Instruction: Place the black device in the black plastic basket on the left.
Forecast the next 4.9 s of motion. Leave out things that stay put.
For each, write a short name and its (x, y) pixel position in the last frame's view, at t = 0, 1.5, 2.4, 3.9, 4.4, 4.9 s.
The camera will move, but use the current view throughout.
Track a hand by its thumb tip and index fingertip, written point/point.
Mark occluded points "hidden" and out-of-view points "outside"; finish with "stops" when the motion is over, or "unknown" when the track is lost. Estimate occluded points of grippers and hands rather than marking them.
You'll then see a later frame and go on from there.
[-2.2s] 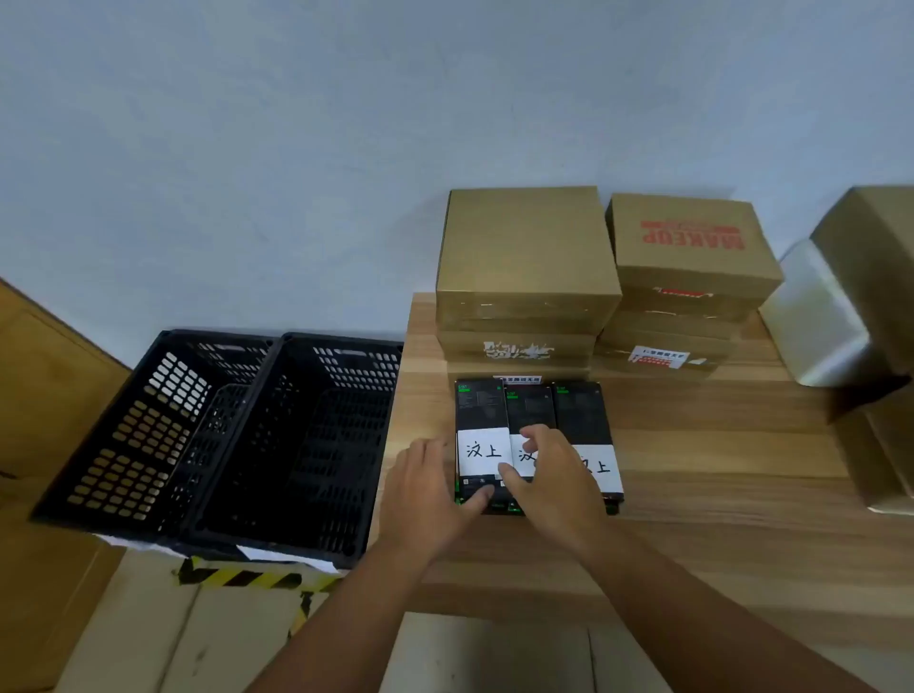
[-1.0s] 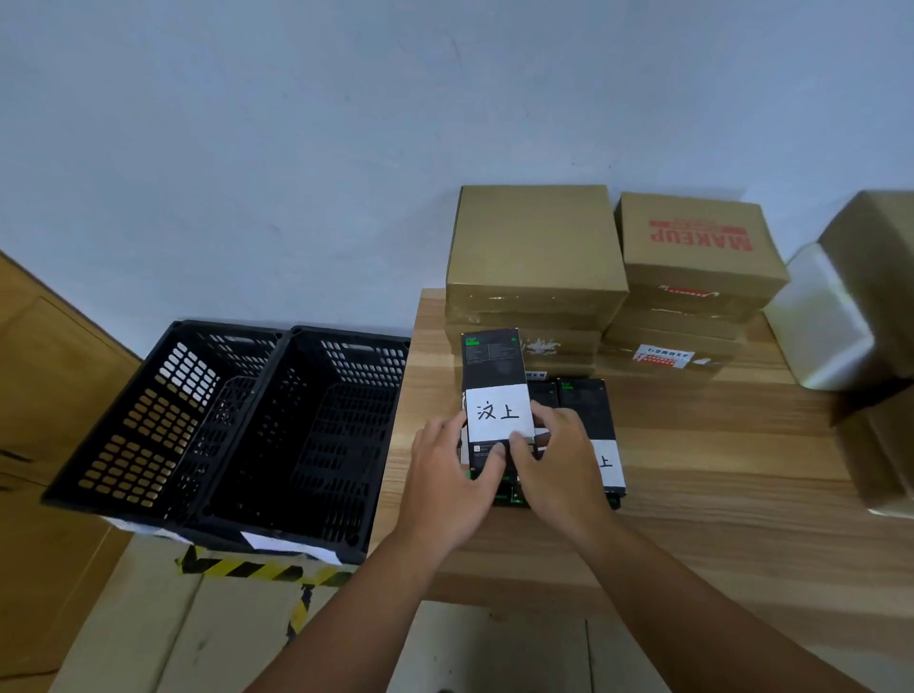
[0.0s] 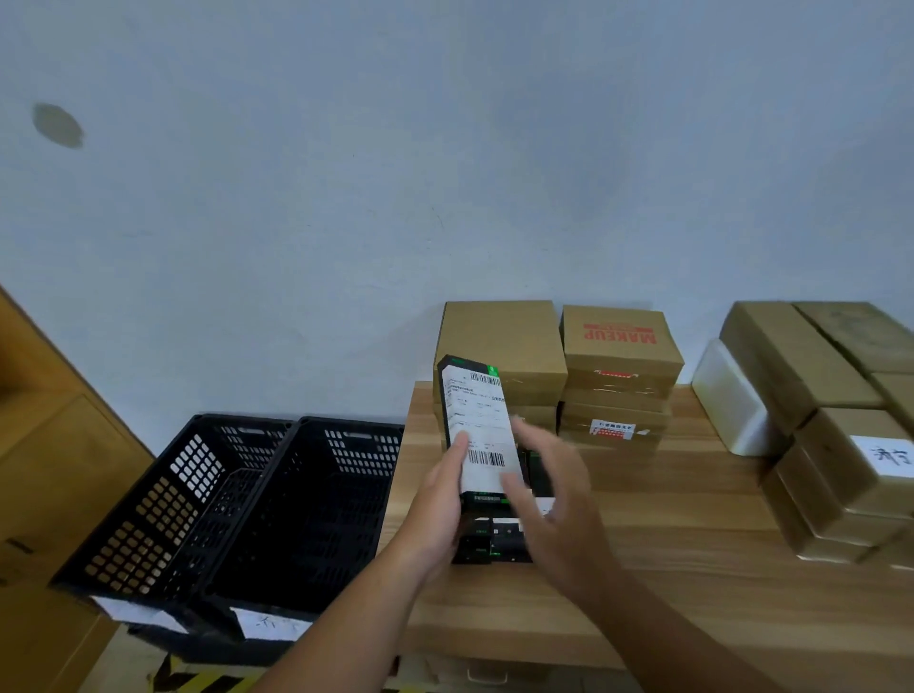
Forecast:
black flat package with white labels: (478, 433) (92, 566) (55, 465) (172, 573) stops
left hand: (466, 437)/(497, 431) (39, 589)/(42, 543) (15, 461)/(39, 454) (159, 564)/(174, 574) (162, 562)/(165, 582) (159, 560)/(164, 574)
right hand: (505, 472)/(513, 424) (106, 570)/(98, 535) (56, 469)/(78, 446) (171, 590)/(182, 579) (170, 590)/(181, 581) (169, 587)/(175, 585)

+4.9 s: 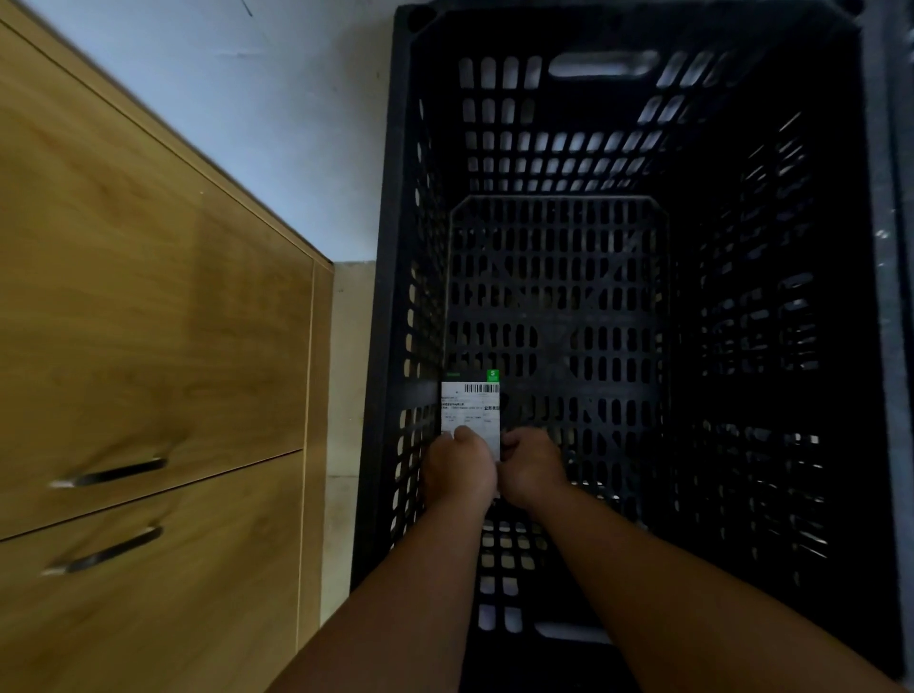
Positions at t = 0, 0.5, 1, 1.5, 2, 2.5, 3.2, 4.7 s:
left hand: (453, 430)/(462, 443) (496, 459)/(485, 443) unknown
right hand: (488, 466)/(487, 454) (528, 493)/(519, 473) unknown

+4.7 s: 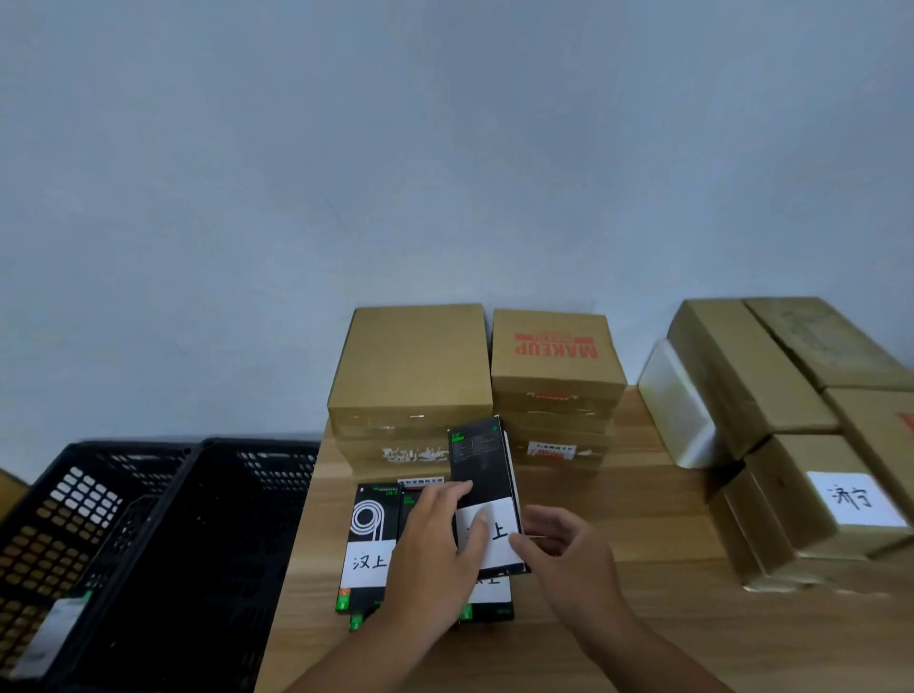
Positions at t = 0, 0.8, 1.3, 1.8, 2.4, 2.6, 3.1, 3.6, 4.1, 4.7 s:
black flat package with white labels: (486, 494) (530, 431) (540, 433) (526, 455) (389, 506) (277, 548) outside outside outside (27, 608)
left hand: (485, 505)/(472, 469) (512, 417)/(528, 418) (511, 419)/(511, 394) (501, 448)/(496, 414) (346, 504)/(346, 467) (213, 555)/(217, 517) outside outside outside (30, 614)/(21, 621)
right hand: (511, 539)/(523, 511) (543, 467)/(558, 429) (563, 453)/(577, 417) (547, 477)/(560, 436) (410, 525)/(413, 481) (290, 571)/(296, 520) outside outside outside (17, 638)/(26, 624)

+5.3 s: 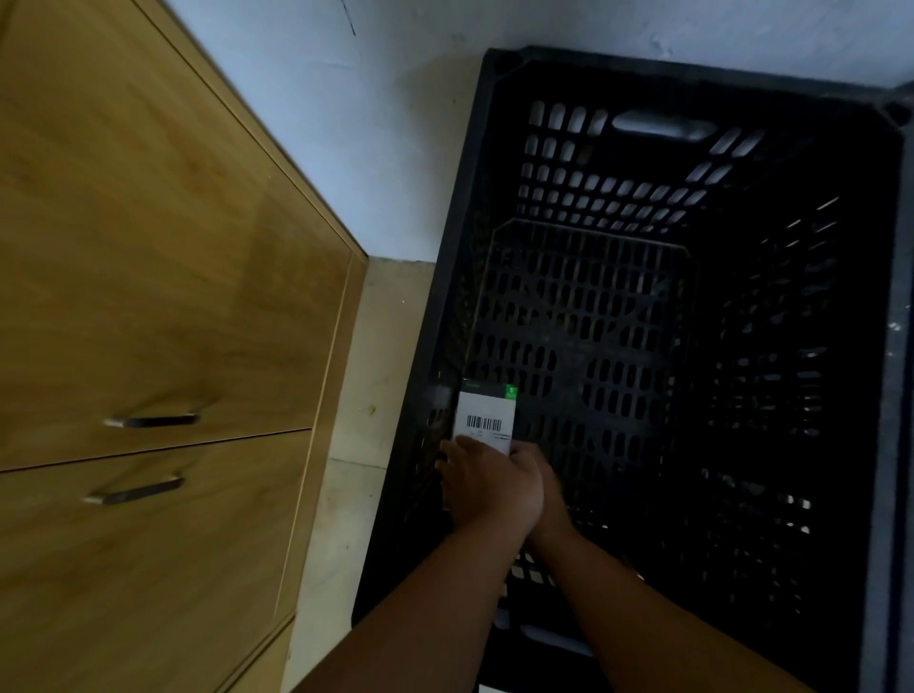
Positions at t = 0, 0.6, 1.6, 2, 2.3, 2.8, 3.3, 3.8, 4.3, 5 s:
left hand: (511, 451)/(452, 435) (512, 438)/(477, 423) (492, 460)/(473, 456) (523, 492)/(504, 457) (900, 659)/(803, 517) unknown
right hand: (499, 469)/(493, 458) (502, 454)/(511, 433) (488, 481)/(480, 473) (548, 509)/(559, 459) outside unknown

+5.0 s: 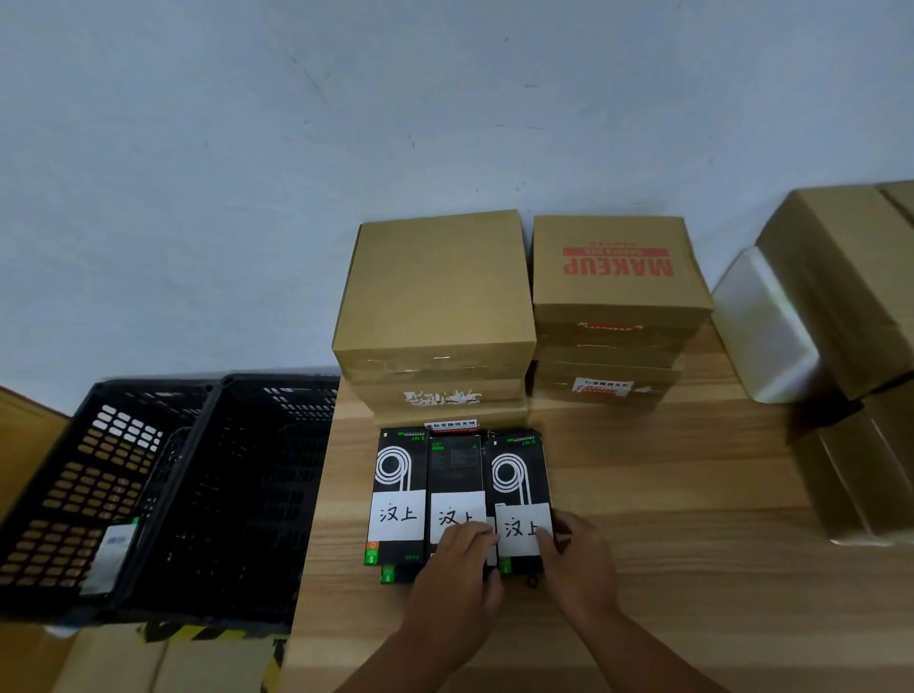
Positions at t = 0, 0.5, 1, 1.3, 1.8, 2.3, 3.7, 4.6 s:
black package with coiled cable picture: (518, 502) (543, 487) (518, 542) (514, 570) (470, 629) (449, 639) outside (42, 522)
left hand: (501, 569)/(506, 527) (506, 522)/(505, 477) (471, 618)/(469, 551) (472, 667)/(465, 583) outside/(505, 681) outside/(366, 663) outside outside/(7, 515)
right hand: (541, 527)/(542, 512) (564, 533)/(572, 507) (541, 613)/(552, 574) (541, 664)/(566, 614) outside/(544, 682) outside/(500, 682) outside (18, 544)/(38, 531)

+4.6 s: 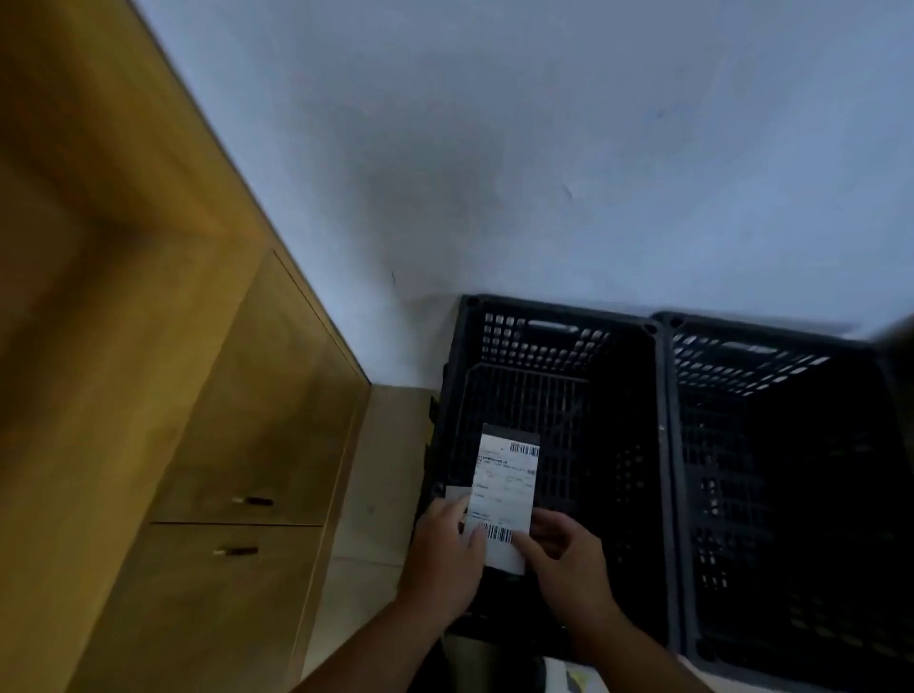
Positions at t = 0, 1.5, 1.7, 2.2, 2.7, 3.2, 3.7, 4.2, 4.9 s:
black package with coiled cable picture: (503, 499) (467, 519) stops
left hand: (480, 518)/(471, 486) (528, 552)/(512, 522) (691, 581)/(684, 500) unknown
right hand: (515, 538)/(521, 516) (566, 550)/(572, 529) (753, 588)/(775, 543) unknown

